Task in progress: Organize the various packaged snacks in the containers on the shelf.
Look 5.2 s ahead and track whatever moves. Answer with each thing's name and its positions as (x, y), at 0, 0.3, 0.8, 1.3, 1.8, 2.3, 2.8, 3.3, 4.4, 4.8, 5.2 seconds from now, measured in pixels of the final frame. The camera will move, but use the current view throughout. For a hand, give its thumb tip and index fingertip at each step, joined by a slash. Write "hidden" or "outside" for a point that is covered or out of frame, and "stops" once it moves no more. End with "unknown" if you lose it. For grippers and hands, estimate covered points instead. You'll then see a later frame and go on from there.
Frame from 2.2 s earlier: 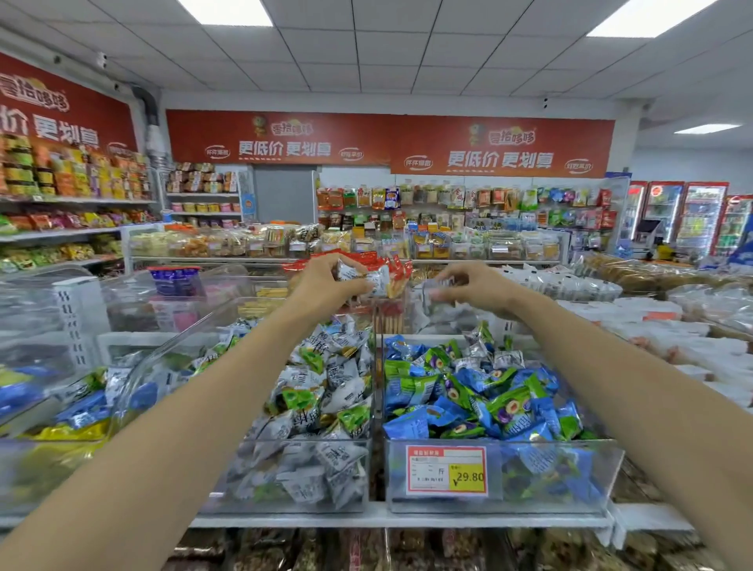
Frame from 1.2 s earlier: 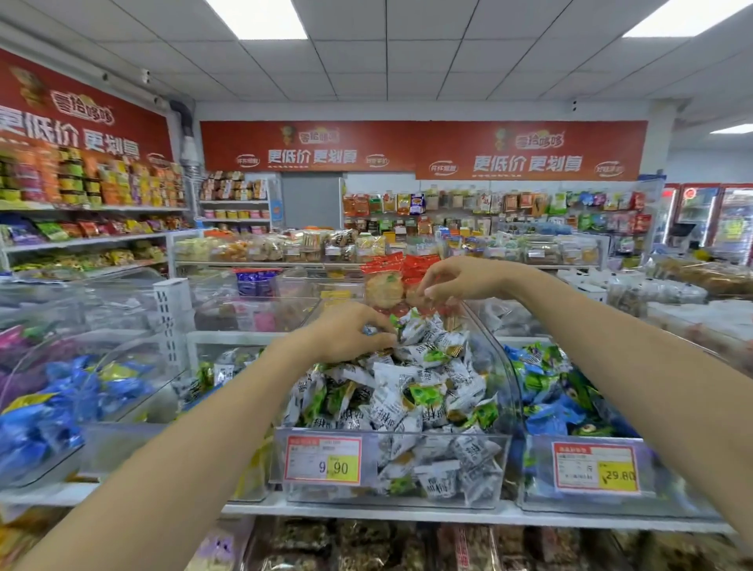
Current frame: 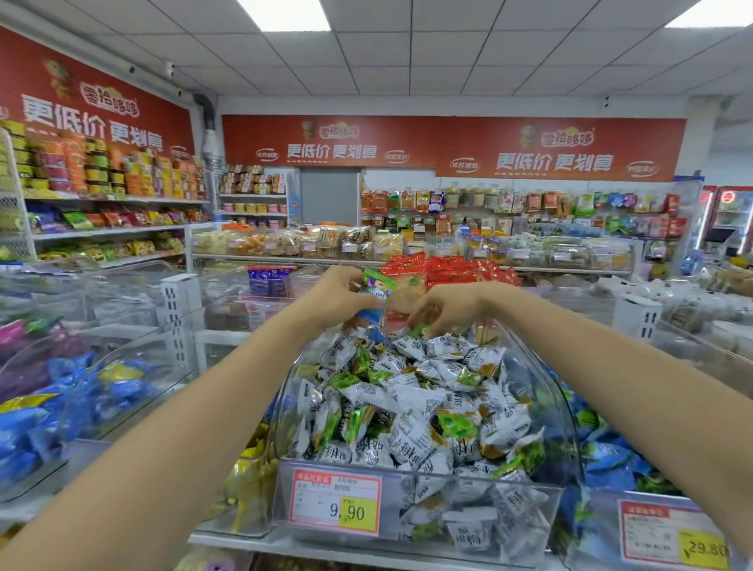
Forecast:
blue and green snack packet: (375, 292) (366, 297) (350, 308) (366, 302) (572, 346) hidden hidden hidden hidden hidden hidden
blue and green snack packet: hidden (411, 298) (363, 285) (378, 277) (599, 322) hidden hidden hidden hidden hidden hidden
blue and green snack packet: hidden hidden (376, 333) (422, 280) (628, 352) hidden hidden hidden hidden hidden hidden
white snack packet: hidden hidden hidden hidden hidden hidden hidden hidden (598, 325) (598, 327) (582, 318)
white snack packet: hidden hidden hidden hidden hidden hidden hidden hidden (672, 395) (679, 391) (623, 322)
left hand: (383, 300)/(372, 302) (372, 285)/(384, 276) (364, 281)/(349, 292) (379, 275)/(358, 289) (606, 323)/(577, 326) (647, 379)/(629, 339) (649, 380)/(631, 371) (617, 342)/(607, 343) (599, 328)/(587, 329) (604, 332)/(600, 317) (582, 307)/(598, 309)
right hand: (423, 336)/(405, 330) (411, 276)/(413, 284) (382, 320)/(374, 323) (428, 262)/(428, 268) (629, 332)/(636, 341) (649, 354)/(630, 354) (642, 356)/(627, 361) (605, 392)/(598, 386) (649, 387)/(628, 375) (652, 393)/(628, 382) (633, 302)/(626, 306)

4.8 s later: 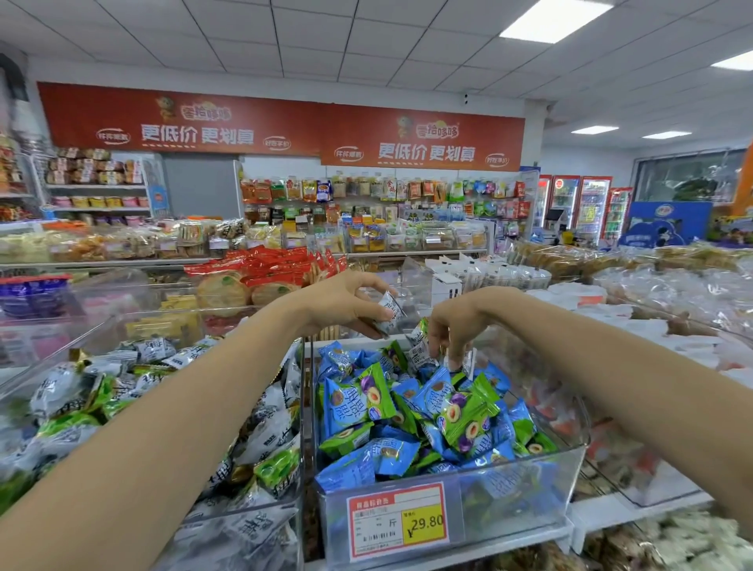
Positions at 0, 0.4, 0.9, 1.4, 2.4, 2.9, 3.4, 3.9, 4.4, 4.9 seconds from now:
white snack packet: (389, 311) (378, 303) (369, 303) (351, 306) (342, 285) (345, 287) (312, 270) (216, 335) hidden hidden
white snack packet: (467, 359) (412, 303) (392, 309) (371, 312) (366, 285) (370, 290) (331, 274) hidden hidden hidden
white and green snack packet: (419, 345) (419, 345) (419, 345) (416, 357) (397, 289) hidden hidden hidden hidden hidden
white and green snack packet: hidden hidden hidden hidden hidden (411, 328) (371, 267) (273, 329) hidden hidden
blue and green snack packet: hidden hidden hidden hidden hidden hidden hidden hidden (363, 389) (367, 327)
handful of blue snack packets: hidden hidden hidden hidden hidden hidden hidden hidden (432, 391) (462, 314)
left hand: (391, 316)/(394, 301) (377, 292)/(393, 293) (386, 295)/(375, 302) (370, 296)/(362, 304) (367, 284)/(361, 279) (372, 291)/(364, 285) (332, 265)/(335, 255) (241, 309)/(253, 285) (385, 418)/(398, 375) (375, 354)/(389, 307)
right hand: (445, 365)/(432, 357) (417, 283)/(416, 287) (412, 304)/(415, 308) (412, 347)/(414, 342) (399, 299)/(403, 307) (414, 328)/(417, 325) (379, 260)/(384, 264) (271, 300)/(275, 301) (429, 431)/(405, 380) (436, 328)/(443, 269)

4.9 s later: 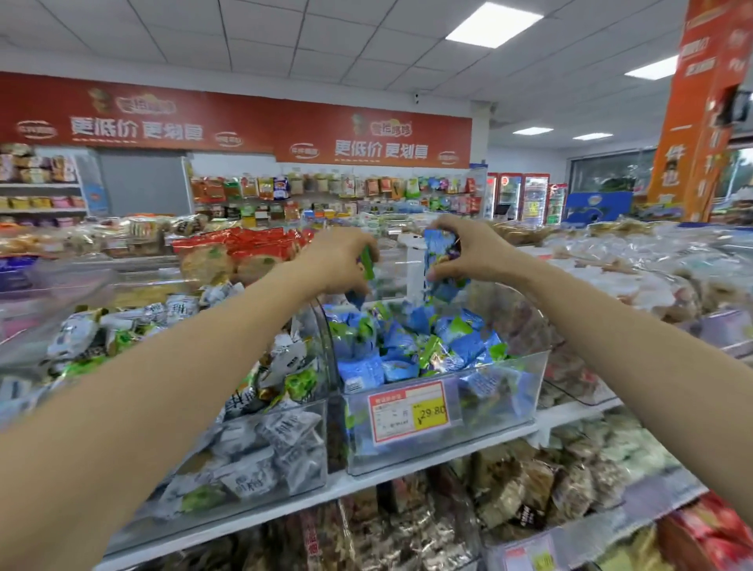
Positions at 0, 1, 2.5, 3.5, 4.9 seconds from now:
handful of blue snack packets: (442, 264) (435, 247) hidden hidden hidden
white and green snack packet: hidden hidden (377, 266) (340, 253) (307, 255)
blue and green snack packet: hidden hidden (431, 340) (395, 325) (355, 335)
left hand: (372, 298)/(380, 260) (400, 324)/(390, 320) (393, 260)/(368, 272) (349, 245)/(336, 254) (313, 245)/(298, 239)
right hand: (422, 276)/(423, 228) (413, 297)/(418, 298) (419, 345)/(417, 332) (377, 312)/(382, 314) (350, 337)/(349, 322)

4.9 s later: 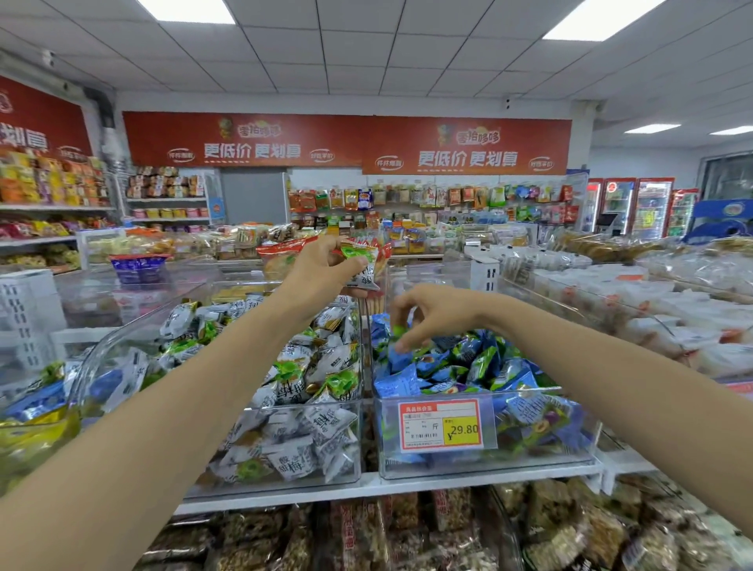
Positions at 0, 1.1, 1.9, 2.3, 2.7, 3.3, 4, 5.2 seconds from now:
white and green snack packet: (360, 265) (244, 283) hidden hidden hidden hidden hidden hidden
left hand: (365, 256)/(354, 249) (252, 275)/(244, 264) (187, 320)/(197, 302) (203, 302)/(213, 273) (239, 363)/(280, 300) (211, 287)/(224, 271) (177, 288)/(190, 286) (225, 378)/(253, 349)
right hand: (395, 345)/(397, 331) (334, 286)/(329, 283) (234, 325)/(257, 286) (239, 298)/(227, 271) (296, 334)/(297, 299) (260, 293)/(257, 262) (179, 342)/(181, 307) (244, 330)/(242, 302)

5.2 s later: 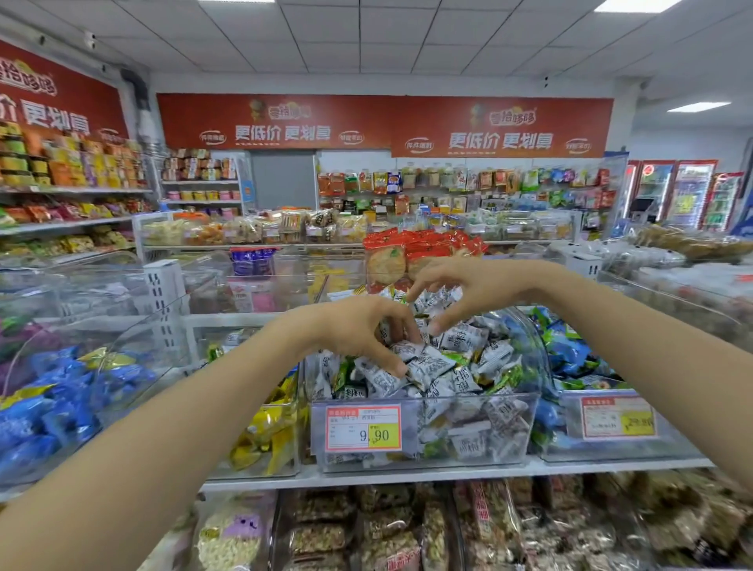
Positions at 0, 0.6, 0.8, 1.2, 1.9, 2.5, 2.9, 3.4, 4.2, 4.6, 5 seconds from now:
white snack packet: hidden (386, 385) (387, 377) (373, 302) hidden hidden hidden hidden hidden hidden hidden
white and green snack packet: hidden (451, 356) (445, 360) (425, 300) hidden hidden hidden hidden hidden hidden hidden
small blue snack packet: hidden hidden hidden hidden hidden (220, 388) (215, 380) (152, 308) (137, 298) (121, 297) (134, 294)
small blue snack packet: hidden hidden hidden hidden hidden hidden hidden hidden (235, 330) (183, 284) (193, 289)
left hand: (410, 369)/(422, 343) (404, 382)/(415, 373) (394, 370)/(415, 356) (388, 313)/(392, 290) (400, 323)/(378, 297) (295, 290)/(304, 291) (191, 354)/(205, 346) (197, 321)/(205, 317) (183, 305)/(189, 294) (179, 275)/(201, 283) (181, 285)/(203, 271)
right hand: (424, 327)/(402, 300) (441, 335)/(433, 333) (455, 364)/(426, 352) (438, 304)/(419, 287) (404, 306)/(395, 286) (356, 274)/(343, 264) (233, 362)/(231, 355) (194, 296)/(209, 300) (232, 325)/(239, 323) (188, 285)/(197, 281) (290, 336)/(291, 329)

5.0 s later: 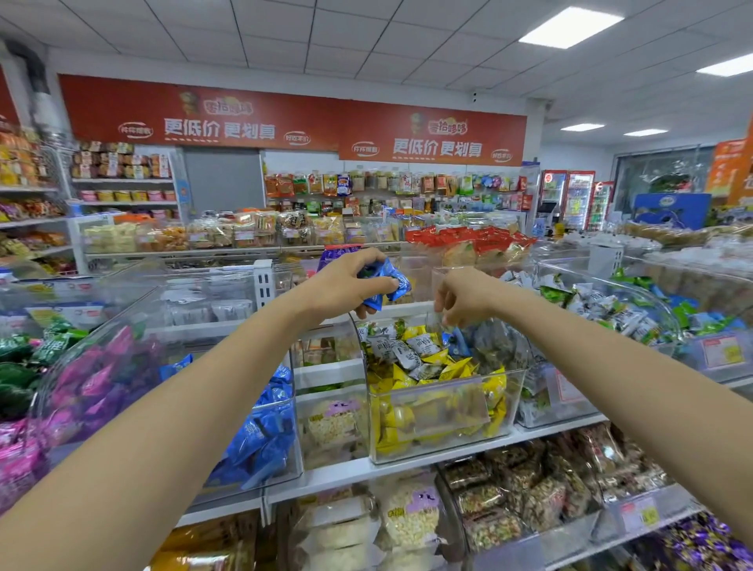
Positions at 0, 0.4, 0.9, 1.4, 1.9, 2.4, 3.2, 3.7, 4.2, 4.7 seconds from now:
small blue snack packet: (376, 285) (370, 290) (377, 285) (375, 272) (341, 268) (328, 263) (372, 268) (411, 280) (371, 297) (287, 287)
small blue snack packet: (394, 280) (392, 282) (394, 282) (385, 278) (352, 273) (341, 268) (383, 276) (409, 284) (364, 299) (285, 288)
small blue snack packet: (454, 341) (446, 339) (419, 291) (389, 285) (355, 280) (343, 275) (386, 283) (418, 292) (375, 309) (295, 298)
white snack packet: hidden hidden hidden hidden (401, 351) (383, 336) (458, 269) hidden hidden hidden
white snack packet: hidden hidden hidden hidden hidden hidden hidden hidden (399, 361) (396, 317)
left hand: (396, 276)/(392, 264) (395, 279)/(392, 268) (394, 276)/(393, 272) (402, 254)/(403, 256) (364, 260)/(365, 256) (351, 254)/(354, 251) (396, 263)/(402, 261) (420, 268)/(425, 266) (375, 282)/(379, 277) (293, 269)/(301, 264)
right hand: (449, 321)/(443, 315) (450, 336)/(449, 333) (428, 274)/(412, 266) (399, 270)/(393, 244) (404, 330)/(393, 322) (382, 345)/(385, 330) (454, 275)/(465, 273) (479, 254)/(484, 241) (417, 369)/(389, 355) (396, 322)/(399, 303)

